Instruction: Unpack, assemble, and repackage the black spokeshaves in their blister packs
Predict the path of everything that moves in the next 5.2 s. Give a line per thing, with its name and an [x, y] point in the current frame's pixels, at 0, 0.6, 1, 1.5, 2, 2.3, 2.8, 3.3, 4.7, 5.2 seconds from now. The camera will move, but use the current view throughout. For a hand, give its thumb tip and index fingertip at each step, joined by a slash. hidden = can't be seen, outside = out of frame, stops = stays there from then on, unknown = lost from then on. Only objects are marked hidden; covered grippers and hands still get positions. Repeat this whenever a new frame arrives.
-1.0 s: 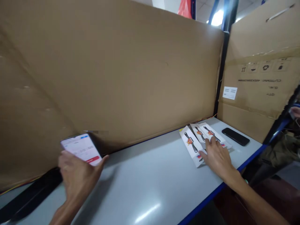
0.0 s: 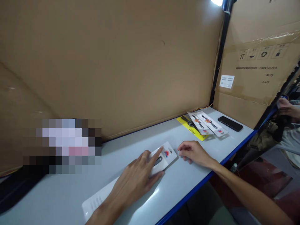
yellow and white backing card: [131, 181] [128, 176] [122, 170] [125, 169] [126, 173] [144, 157] [152, 140] [148, 143] [170, 130] [177, 118]
black spokeshave: hidden hidden hidden hidden hidden hidden hidden hidden [119, 160] [119, 166]
clear plastic blister: hidden hidden hidden hidden hidden hidden hidden hidden [114, 160] [118, 166]
left hand: [159, 169]/[163, 148] [152, 163]/[153, 145] [144, 161]/[141, 138] [145, 164]/[144, 139] [149, 167]/[148, 140] [136, 152]/[132, 138] [122, 153]/[118, 159] [112, 155]/[113, 159] [86, 170]/[82, 170] [79, 169]/[76, 178]
right hand: [180, 153]/[178, 152] [169, 142]/[167, 143] [162, 142]/[161, 145] [163, 145]/[164, 143] [161, 146]/[162, 148] [166, 137]/[172, 139] [171, 129]/[177, 131] [169, 132]/[175, 134] [183, 120]/[192, 121] [188, 117]/[192, 119]

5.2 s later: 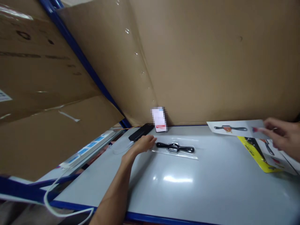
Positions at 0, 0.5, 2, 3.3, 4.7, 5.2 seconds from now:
yellow and white backing card: [234, 128] [213, 149] [166, 152] stops
yellow and white backing card: [288, 161] [288, 161] [288, 161] [288, 161] [290, 152] [287, 144]
black spokeshave: [175, 148] [172, 147] [192, 152] [199, 147] [203, 139] [216, 147]
clear plastic blister: [175, 148] [173, 148] [158, 146] [143, 154] stops
left hand: [159, 138]/[157, 142] [166, 153]/[161, 150] [146, 143]/[147, 141] [194, 152]/[190, 158] [194, 144]/[192, 148] [210, 152]/[206, 151]
right hand: [254, 133]/[257, 138] [226, 164]/[222, 163] [219, 143]/[217, 146] [210, 146]/[210, 148] [276, 130]/[273, 131] unknown

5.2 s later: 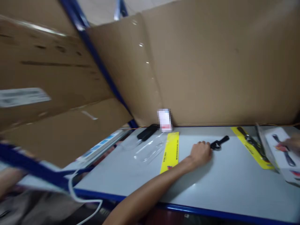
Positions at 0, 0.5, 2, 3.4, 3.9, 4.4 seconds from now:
yellow and white backing card: [274, 140] [274, 132] [190, 138] [188, 138] [186, 162] hidden
black spokeshave: [216, 145] [211, 149] stops
black spokeshave: hidden hidden hidden hidden [184, 135] [185, 141]
left hand: [211, 150]/[208, 148] [205, 141]/[206, 140] [185, 129]/[198, 132] [185, 131]/[196, 133] [183, 135]/[195, 137] [186, 133]/[188, 135]

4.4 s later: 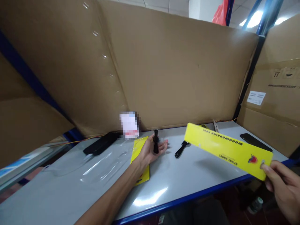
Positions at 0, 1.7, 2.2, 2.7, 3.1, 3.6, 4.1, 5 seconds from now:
yellow and white backing card: [216, 126] [222, 134] [222, 135] [223, 136] [230, 131] [178, 138] [167, 141] [166, 144]
black spokeshave: [156, 141] [187, 148] stops
clear plastic blister: [156, 144] [134, 133] [124, 147] [108, 159] stops
left hand: [156, 136]/[159, 138] [129, 140]/[130, 140] [124, 151]/[120, 146] [118, 145]/[117, 140] [159, 140]/[157, 126] [175, 143]/[179, 124] [170, 143]/[169, 131] [168, 144]/[167, 135]

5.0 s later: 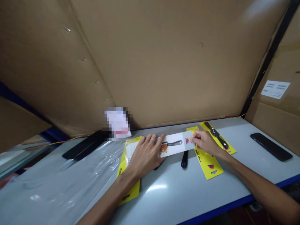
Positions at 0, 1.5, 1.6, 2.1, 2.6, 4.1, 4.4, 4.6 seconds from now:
yellow and white backing card: [162, 148] [160, 147] [160, 146] [161, 146] [161, 146] [168, 145] [174, 141] [193, 131]
clear plastic blister: hidden hidden hidden hidden hidden hidden [141, 165] [155, 154]
left hand: [164, 148]/[164, 136] [167, 149]/[164, 135] [166, 149]/[164, 135] [167, 148]/[163, 135] [165, 148]/[162, 134] [164, 137]/[162, 139] stops
right hand: [191, 139]/[195, 142] [192, 137]/[187, 134] [190, 140]/[183, 141] [193, 138]/[187, 130] [193, 138]/[186, 132] [194, 129]/[197, 130] [201, 125]/[203, 125] [218, 117]/[220, 118]

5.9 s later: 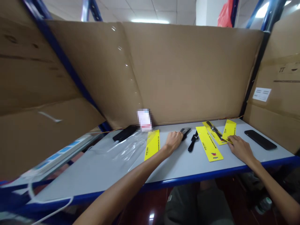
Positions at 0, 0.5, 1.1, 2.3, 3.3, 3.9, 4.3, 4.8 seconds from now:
yellow and white backing card: [209, 143] [209, 143] [209, 143] [204, 143] [198, 149] [200, 153] [194, 154] [156, 151]
yellow and white backing card: [229, 131] [229, 130] [233, 129] [207, 141] [205, 146] [207, 149] [202, 151] [160, 146]
clear plastic blister: [129, 150] [129, 150] [129, 150] [129, 150] [125, 149] [128, 147] [130, 136] [127, 139]
clear plastic blister: [131, 146] [131, 146] [131, 146] [131, 146] [127, 146] [129, 144] [131, 136] [127, 138]
clear plastic blister: [183, 136] [163, 128] [141, 143] [141, 143] [138, 140] [131, 142] [131, 134] [129, 137]
left hand: [182, 141]/[180, 136] [165, 129]/[161, 128] [169, 137]/[167, 130] [213, 167]/[214, 158] [148, 145]/[146, 142] [134, 145]/[130, 141] [126, 140]/[122, 137] [111, 146]/[113, 146]
right hand: [229, 142]/[228, 140] [229, 142]/[227, 140] [237, 140]/[235, 140] [210, 147]/[214, 141] [208, 158]/[204, 152] [210, 161]/[206, 155] [205, 164]/[199, 155] [162, 153]/[160, 155]

